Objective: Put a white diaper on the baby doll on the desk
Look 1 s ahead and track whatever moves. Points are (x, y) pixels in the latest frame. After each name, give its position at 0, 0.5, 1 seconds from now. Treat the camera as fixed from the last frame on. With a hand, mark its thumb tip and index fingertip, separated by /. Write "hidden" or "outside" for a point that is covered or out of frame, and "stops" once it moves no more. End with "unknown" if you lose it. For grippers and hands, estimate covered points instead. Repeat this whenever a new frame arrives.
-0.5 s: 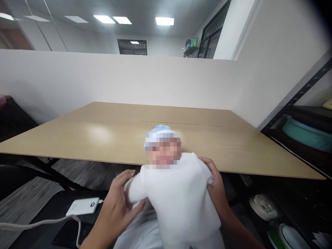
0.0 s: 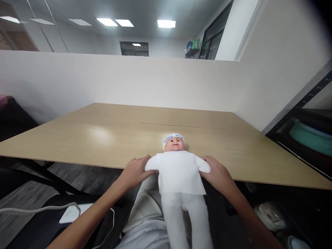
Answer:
baby doll in white clothes: (181, 188) (176, 166) (173, 139)
left hand: (157, 169)/(151, 164) (151, 155)/(143, 150) (154, 132)/(148, 130)
right hand: (200, 167)/(199, 163) (199, 158)/(202, 158) (189, 134)/(192, 135)

